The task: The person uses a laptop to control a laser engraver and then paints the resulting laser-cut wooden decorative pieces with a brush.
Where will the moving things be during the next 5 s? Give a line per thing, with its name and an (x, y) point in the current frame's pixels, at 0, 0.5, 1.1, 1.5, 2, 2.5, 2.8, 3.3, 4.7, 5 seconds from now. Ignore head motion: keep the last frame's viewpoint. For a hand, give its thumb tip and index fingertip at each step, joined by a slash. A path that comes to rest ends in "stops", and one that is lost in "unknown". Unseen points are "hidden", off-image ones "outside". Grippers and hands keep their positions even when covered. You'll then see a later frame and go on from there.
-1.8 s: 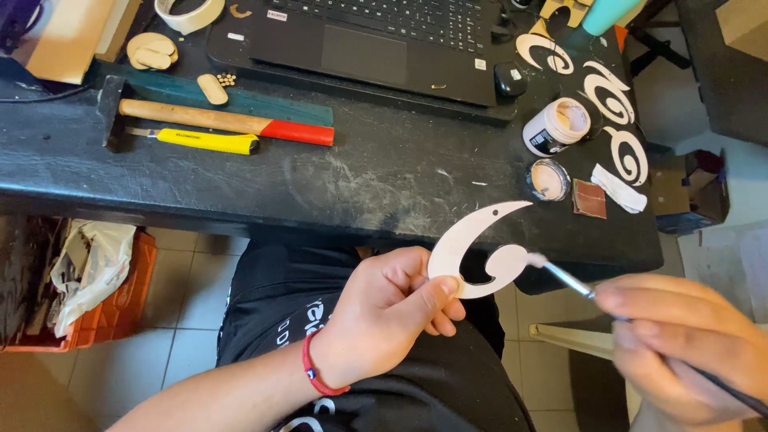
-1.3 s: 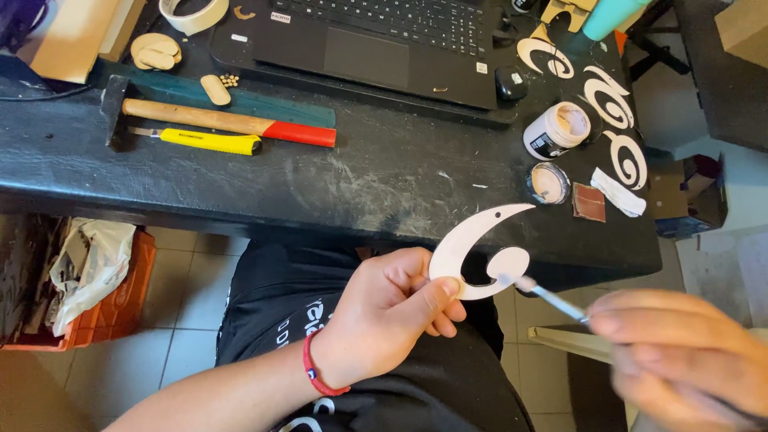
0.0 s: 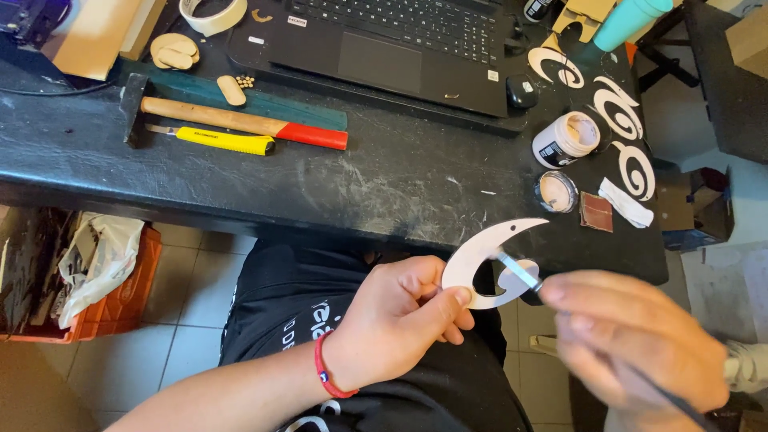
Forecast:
black-handled paintbrush: (600, 346) (595, 340) (572, 342) (552, 353) (626, 338) (628, 344) (664, 346) (629, 355) (534, 368) (644, 336)
right hand: (552, 312)/(567, 313) (553, 306)/(559, 313) (530, 349)/(540, 323) (507, 356)/(518, 335) (566, 293)/(589, 295) (582, 302)/(601, 299) (632, 324)/(660, 312) (583, 322)/(613, 315) (505, 360)/(526, 347) (611, 311)/(637, 312)

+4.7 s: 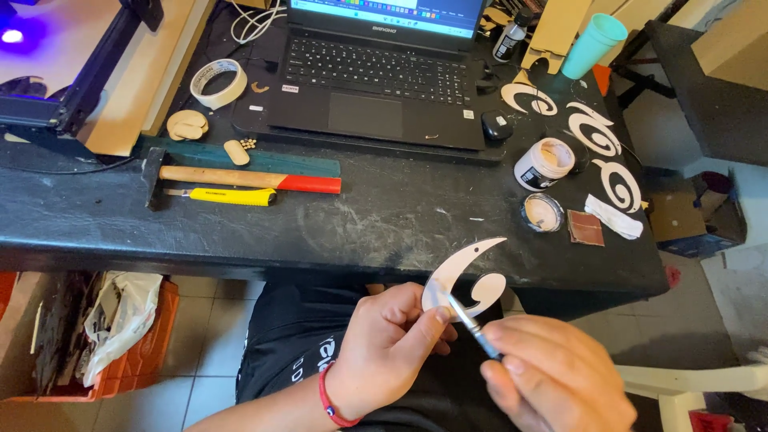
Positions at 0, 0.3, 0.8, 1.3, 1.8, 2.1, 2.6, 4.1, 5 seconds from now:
pale pink spiral wooden cutout: (438, 288) (437, 290) (434, 290) (453, 308) (462, 313) (480, 282) (458, 263) (415, 274) (413, 273)
black-handled paintbrush: (510, 374) (603, 335) (602, 366) (709, 291) (548, 322) (572, 307) (529, 308) (557, 297) (463, 352)
left hand: (446, 310)/(445, 324) (445, 312)/(443, 329) (444, 310)/(439, 329) (427, 296)/(418, 306) (451, 295)/(437, 307) (407, 229)/(426, 230) (436, 297)/(431, 258) (370, 302)/(361, 280) (378, 307)/(366, 289)
right hand: (485, 370)/(500, 355) (574, 316)/(594, 314) (620, 392)/(605, 347) (728, 387)/(690, 343) (479, 301)/(505, 293) (498, 281)/(532, 276) (472, 287)/(501, 278) (562, 317)/(552, 286) (453, 356)/(447, 326)

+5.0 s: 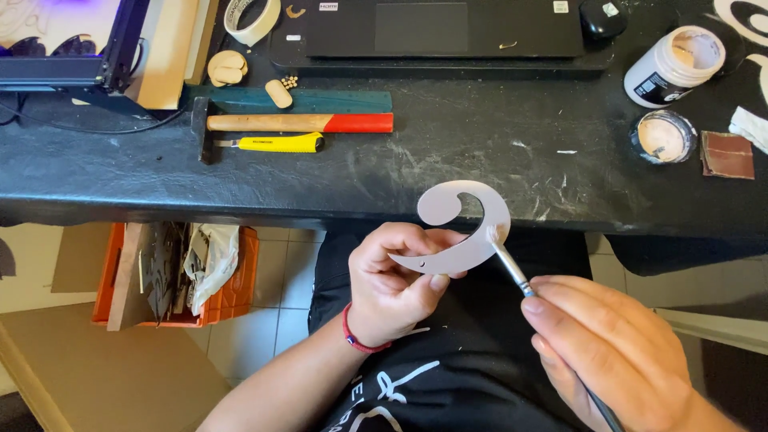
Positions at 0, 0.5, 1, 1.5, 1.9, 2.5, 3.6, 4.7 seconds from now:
pale pink spiral wooden cutout: (487, 235) (497, 238) (496, 237) (497, 240) (499, 237) (506, 241) (508, 245) (513, 263)
black-handled paintbrush: (554, 336) (647, 304) (567, 342) (673, 322) (568, 363) (670, 339) (666, 357) (639, 347)
left hand: (444, 275)/(428, 254) (447, 280)/(431, 259) (453, 279)/(435, 259) (452, 282)/(434, 262) (453, 282)/(436, 261) (461, 284)/(443, 264) (468, 288)/(455, 272) (468, 296)/(453, 279)
right hand: (541, 339)/(533, 303) (605, 287)/(577, 266) (543, 343)/(542, 306) (635, 311)/(606, 279) (558, 374)/(546, 333) (655, 347)/(624, 295) (622, 330)/(598, 300) (577, 341)/(588, 292)

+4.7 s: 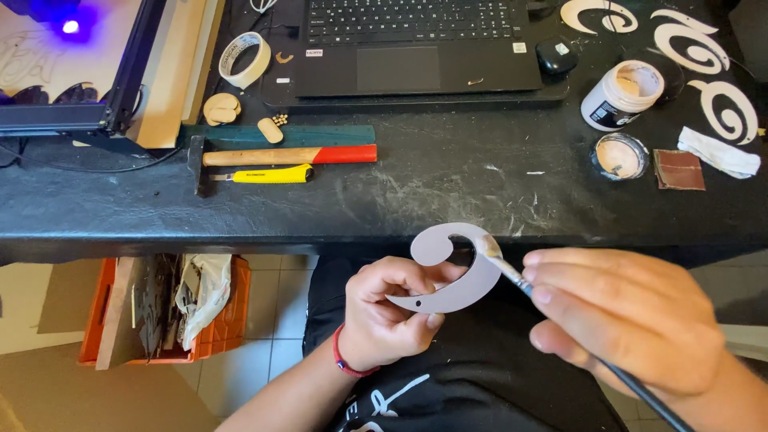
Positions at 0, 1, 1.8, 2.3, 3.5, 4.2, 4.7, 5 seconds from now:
pale pink spiral wooden cutout: (480, 276) (487, 283) (490, 280) (501, 296) (515, 318) (514, 308) (515, 244) (508, 211)
black-handled paintbrush: (582, 342) (652, 272) (648, 308) (665, 312) (588, 344) (666, 308) (660, 262) outside
left hand: (442, 309)/(428, 294) (437, 314)/(428, 294) (436, 312)/(427, 286) (444, 326)/(435, 299) (462, 328)/(454, 307) (456, 315)/(454, 296) (468, 265)/(465, 242) (468, 230)/(471, 209)
right hand: (531, 341)/(539, 296) (591, 261)/(576, 263) (630, 305)/(605, 289) (632, 311)/(608, 298) (594, 382)/(584, 354) (646, 313)/(626, 293) (684, 312)/(667, 250) outside

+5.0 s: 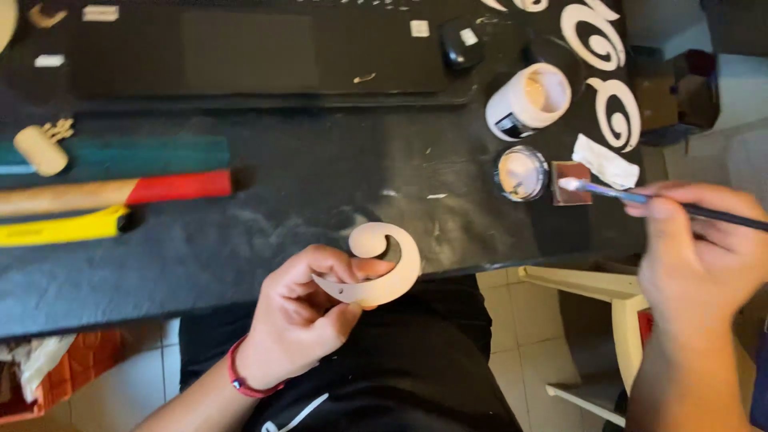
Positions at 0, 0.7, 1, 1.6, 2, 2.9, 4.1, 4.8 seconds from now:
pale pink spiral wooden cutout: (401, 277) (413, 237) (412, 235) (411, 234) (413, 224) (398, 228) (409, 236) (410, 247)
black-handled paintbrush: (672, 206) (653, 79) (643, 90) (680, 78) (612, 209) (498, 278) (546, 266) (542, 242)
left hand: (353, 302)/(355, 282) (376, 258)/(373, 236) (377, 257)/(375, 234) (374, 259)/(373, 234) (370, 251)/(370, 226) (356, 251)/(346, 227) (358, 261)/(353, 237) (361, 263)/(363, 238)
right hand: (659, 191)/(667, 193) (589, 75)/(594, 72) (579, 86)/(583, 81) (624, 73)/(636, 71) (623, 200)/(643, 204) (495, 294)/(509, 271) (545, 281)/(553, 256) (539, 242)/(550, 229)

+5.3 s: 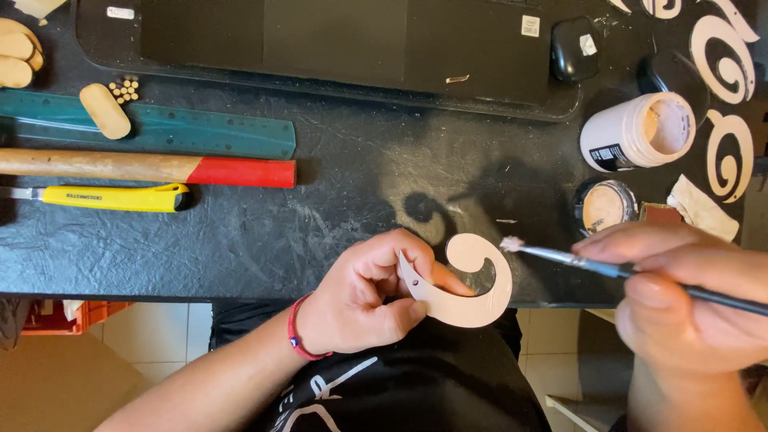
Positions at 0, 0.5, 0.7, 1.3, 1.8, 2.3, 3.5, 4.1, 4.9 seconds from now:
pale pink spiral wooden cutout: (485, 308) (483, 319) (481, 322) (478, 324) (478, 321) (477, 321) (476, 320) stops
black-handled paintbrush: (648, 280) (642, 293) (634, 269) (638, 328) (637, 358) (642, 338) (634, 344) (623, 382) (636, 349)
right hand: (646, 280)/(645, 274) (627, 293)/(633, 278) (624, 275)/(633, 253) (626, 335)/(633, 316) (628, 366)/(633, 350) (626, 338)/(638, 319) (656, 364)/(637, 346) (614, 368)/(618, 362) (653, 369)/(652, 342)

